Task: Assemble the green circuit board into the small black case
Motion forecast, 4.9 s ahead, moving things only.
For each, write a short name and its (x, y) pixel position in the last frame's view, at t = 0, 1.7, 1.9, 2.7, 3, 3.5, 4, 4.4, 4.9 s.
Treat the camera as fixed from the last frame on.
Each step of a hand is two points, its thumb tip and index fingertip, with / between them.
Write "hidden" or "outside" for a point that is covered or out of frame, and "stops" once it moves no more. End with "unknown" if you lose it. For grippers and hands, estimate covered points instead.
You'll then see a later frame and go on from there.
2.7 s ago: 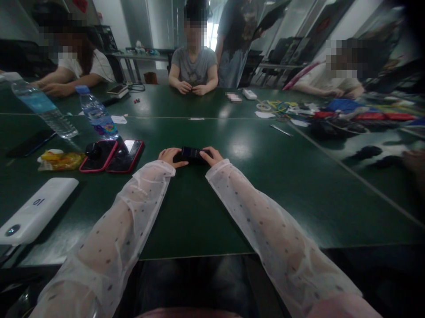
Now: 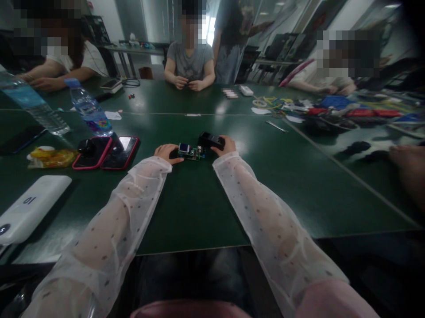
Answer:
small black case: (211, 141) (191, 152) (191, 152) (190, 151) (190, 150) (189, 148) (194, 144) (214, 135) (212, 141)
right hand: (211, 148)/(217, 137) (195, 156)/(196, 145) (195, 156)/(196, 146) (194, 154)/(195, 147) (194, 153)/(195, 146) (195, 149)/(196, 143) (195, 152)/(200, 140) (214, 142)/(223, 132) (212, 148)/(219, 136)

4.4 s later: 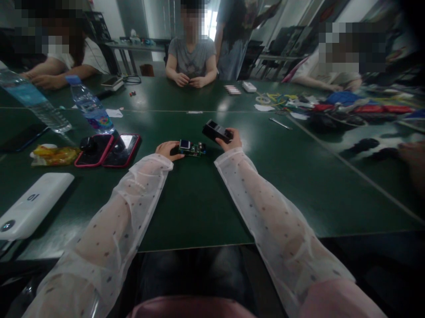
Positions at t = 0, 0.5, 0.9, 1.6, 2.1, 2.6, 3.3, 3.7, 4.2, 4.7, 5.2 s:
small black case: (216, 133) (215, 139) (214, 139) (197, 138) (194, 146) (192, 150) (192, 150) (191, 149) (191, 147) (193, 147) (211, 131)
left hand: (184, 155)/(181, 145) (183, 155)/(181, 145) (182, 155)/(181, 144) (181, 155)/(181, 145) (184, 149)/(179, 142) (183, 145)/(182, 143) (186, 154)/(184, 141) (184, 160)/(184, 143) stops
right hand: (216, 140)/(226, 130) (214, 145)/(222, 133) (214, 145)/(223, 132) (198, 147)/(203, 131) (198, 157)/(198, 142) (196, 152)/(198, 143) (195, 150)/(197, 144) (195, 149)/(197, 144) (196, 148)/(196, 141) (195, 156)/(196, 142) (210, 139)/(216, 128)

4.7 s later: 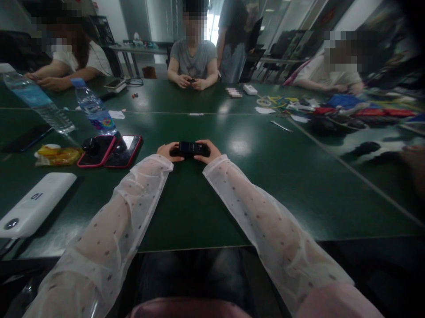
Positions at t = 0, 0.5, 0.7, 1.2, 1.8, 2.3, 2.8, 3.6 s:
small black case: (194, 148) (211, 133) (222, 133) (216, 140) (216, 139) (197, 144) (195, 146) (194, 151)
left hand: (183, 160)/(181, 145) (183, 161)/(183, 145) (183, 160)/(183, 145) (183, 158)/(182, 143) (182, 158)/(182, 142) (183, 158)/(181, 144) (185, 159)/(182, 141) (182, 146)/(181, 143)
right hand: (196, 158)/(197, 144) (211, 141)/(216, 130) (220, 139)/(229, 130) (217, 146)/(223, 134) (216, 146)/(223, 134) (198, 153)/(201, 137) (197, 155)/(200, 140) (197, 162)/(196, 147)

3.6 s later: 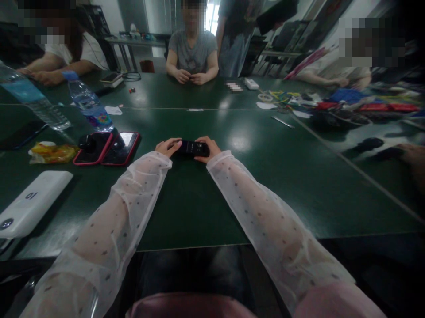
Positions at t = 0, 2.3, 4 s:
left hand: (181, 142)/(180, 140) (183, 144)/(182, 147) (182, 155)/(181, 141)

